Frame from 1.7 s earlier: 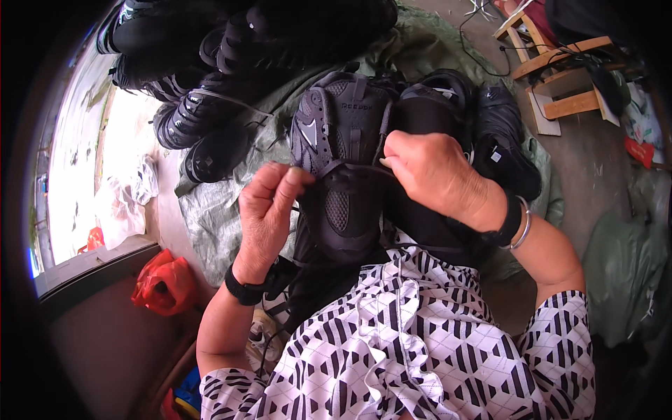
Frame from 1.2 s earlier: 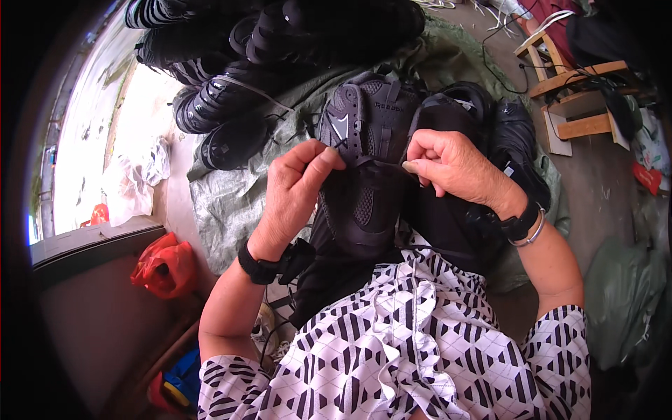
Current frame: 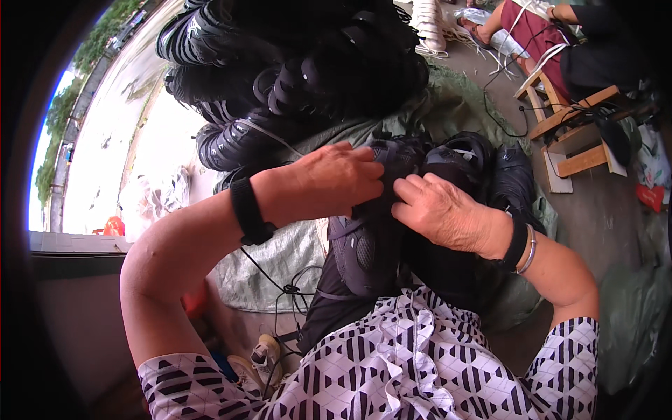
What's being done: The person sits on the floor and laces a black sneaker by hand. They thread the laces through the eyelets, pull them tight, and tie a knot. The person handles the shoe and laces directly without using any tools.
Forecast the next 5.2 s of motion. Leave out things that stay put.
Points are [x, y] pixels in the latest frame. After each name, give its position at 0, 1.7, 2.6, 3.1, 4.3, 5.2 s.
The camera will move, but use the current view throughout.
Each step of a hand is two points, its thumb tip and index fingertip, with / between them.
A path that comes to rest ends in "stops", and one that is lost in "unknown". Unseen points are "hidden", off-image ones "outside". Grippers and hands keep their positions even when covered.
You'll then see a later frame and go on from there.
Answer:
dark flat shoelace: [355, 225] [417, 194] [386, 220] [397, 193] [373, 207] [375, 204]
left hand: [349, 215]/[362, 196] [361, 164]/[377, 177] [365, 216]/[363, 207] [358, 202]/[350, 194] [245, 150]/[247, 148] [261, 184]/[272, 200]
right hand: [415, 215]/[412, 211] [539, 169]/[513, 196] [421, 197]/[424, 208] [502, 164]/[507, 176] [426, 220]/[424, 216] [488, 201]/[481, 211]

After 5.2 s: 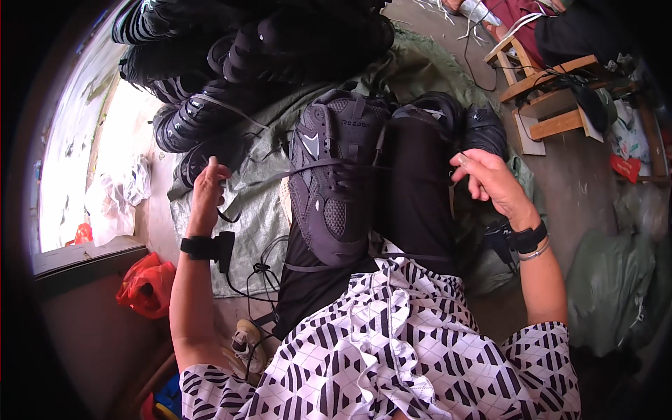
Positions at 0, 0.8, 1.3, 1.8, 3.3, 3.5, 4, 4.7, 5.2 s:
dark flat shoelace: [336, 164] [339, 171] [340, 168] [338, 169] [345, 166] [347, 167] [354, 169] hidden hidden
left hand: [214, 157]/[227, 174] [290, 165]/[288, 152] [283, 155]/[284, 134] [291, 160]/[295, 165] [312, 151]/[313, 169] [313, 152]/[313, 168] [319, 151]/[311, 161] [299, 161]/[313, 145] [302, 150]/[293, 147]
right hand: [461, 155]/[453, 166] [383, 173]/[387, 175] [385, 163]/[392, 161] [384, 164]/[393, 163] [445, 290]/[457, 270] [454, 299]/[463, 282] [463, 292]/[474, 286] [367, 163]/[370, 157] [366, 161]/[361, 155]

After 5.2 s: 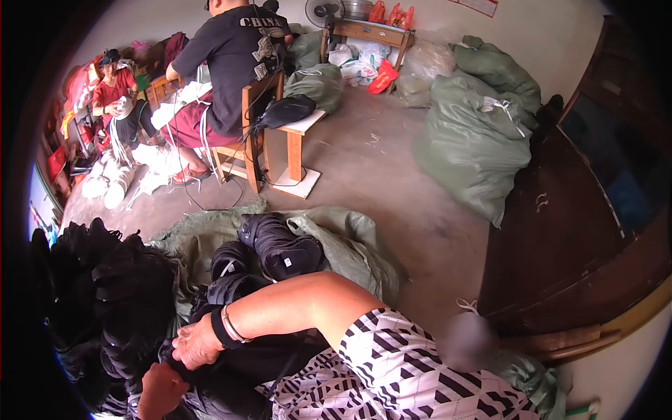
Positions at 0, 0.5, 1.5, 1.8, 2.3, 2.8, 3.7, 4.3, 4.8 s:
black sneaker upper: [210, 384] [206, 379] [222, 369] [226, 382] [206, 395] [200, 394] [217, 395] [224, 378] [220, 371]
dark flat shoelace: hidden hidden [185, 358] [180, 360] [173, 364] [169, 368] [177, 368] [183, 359] [181, 359]
left hand: [181, 385]/[178, 388] [145, 352]/[156, 360] [174, 352]/[176, 351] [170, 354]/[172, 352] [163, 360]/[165, 354] [162, 361]/[166, 357] [171, 359]/[174, 356] [173, 359]/[175, 353] [170, 358]/[163, 338]
right hand: [205, 360]/[201, 359] [204, 363]/[200, 361] [190, 350]/[197, 356] [188, 353]/[193, 362] [179, 357]/[180, 364] [177, 361]/[174, 367] [183, 358]/[185, 366] [188, 350]/[192, 359] [172, 328]/[174, 327]

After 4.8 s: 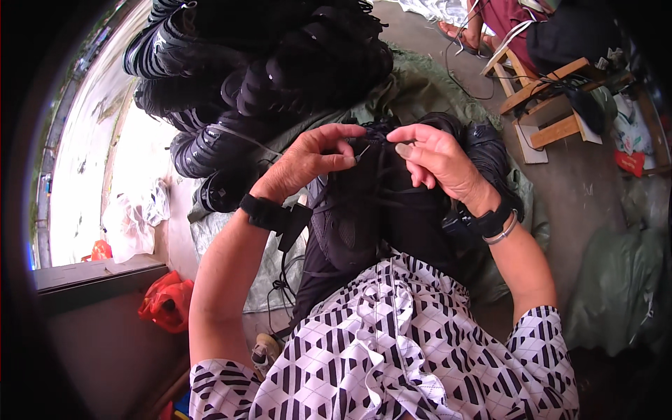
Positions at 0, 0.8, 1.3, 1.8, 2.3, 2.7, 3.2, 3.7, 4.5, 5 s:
dark flat shoelace: [362, 173] [376, 176] [349, 181] [365, 182] [358, 181] [370, 174] [348, 179] [348, 182] [339, 177] [352, 183]
left hand: [353, 161]/[363, 135] [386, 185]/[384, 171] [200, 173]/[207, 166] [343, 203]/[345, 187] [326, 185]/[320, 177] [336, 174]/[330, 163] [318, 186]/[307, 186] [292, 155]/[288, 157] [177, 167]/[176, 173] [264, 182]/[259, 189]
right hand: [400, 146]/[393, 143] [441, 124]/[422, 144] [557, 167]/[555, 166] [452, 156]/[443, 148] [386, 169]/[385, 169] [447, 159]/[444, 154] [406, 197]/[406, 194] [411, 214]/[411, 214] [406, 195]/[408, 190] [377, 199]/[379, 193]

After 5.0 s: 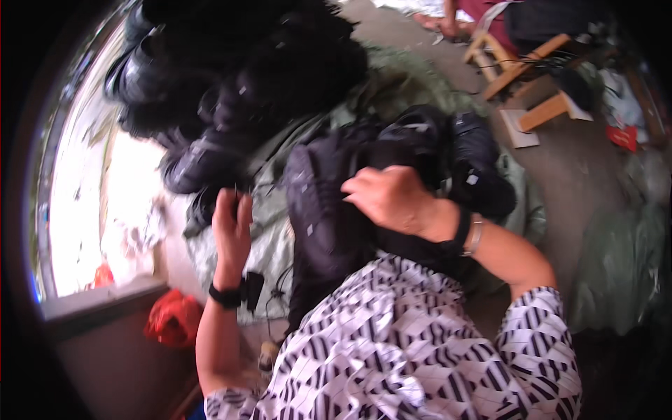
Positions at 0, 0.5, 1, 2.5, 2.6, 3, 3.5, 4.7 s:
black sneaker upper: [327, 202] [328, 205] [321, 204] [311, 200] stops
dark flat shoelace: [326, 191] [309, 193] [318, 195] [304, 188] [306, 186] [318, 193] [326, 190] [313, 188]
left hand: [242, 203]/[238, 210] [315, 217]/[306, 212] [305, 214]/[298, 214] [143, 188]/[144, 181] [144, 186]/[145, 179] [191, 207]/[201, 211] [272, 192]/[280, 177] [285, 196]/[290, 210]
right hand: [351, 204]/[352, 198] [333, 211]/[336, 206] [340, 187]/[339, 185] [362, 179]/[363, 170] [361, 181]/[362, 174] [460, 184]/[461, 193] [556, 189]/[555, 183] [348, 184]/[351, 180]

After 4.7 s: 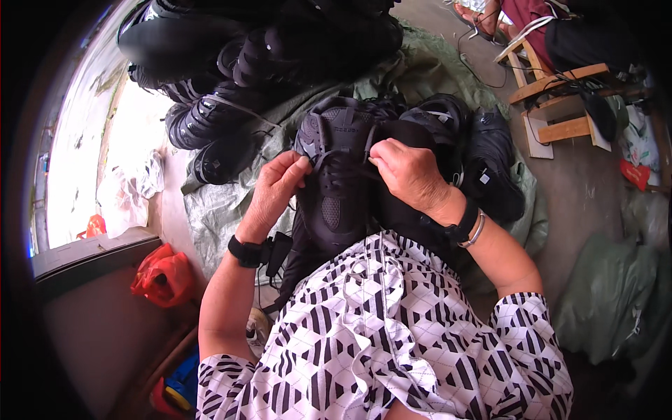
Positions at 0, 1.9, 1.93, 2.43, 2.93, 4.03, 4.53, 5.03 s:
black sneaker upper: [335, 172] [330, 178] [328, 177] [328, 176] [324, 177] [351, 176] [373, 175] [347, 170]
dark flat shoelace: [337, 155] [333, 172] [333, 172] [338, 166] [329, 169] [350, 156] [358, 160] [342, 156]
left hand: [306, 158]/[308, 174] [312, 145]/[331, 135] [312, 144]/[329, 132] [316, 131]/[327, 113] [307, 163]/[297, 152] [308, 180]/[301, 172] [309, 179]/[301, 179] [318, 187]/[303, 180]
right hand: [375, 159]/[379, 157] [372, 158]/[375, 154] [373, 144]/[374, 143] [380, 133]/[381, 134] [356, 172]/[361, 165] [403, 180]/[403, 178] [419, 169]/[423, 161] [399, 180]/[400, 176]

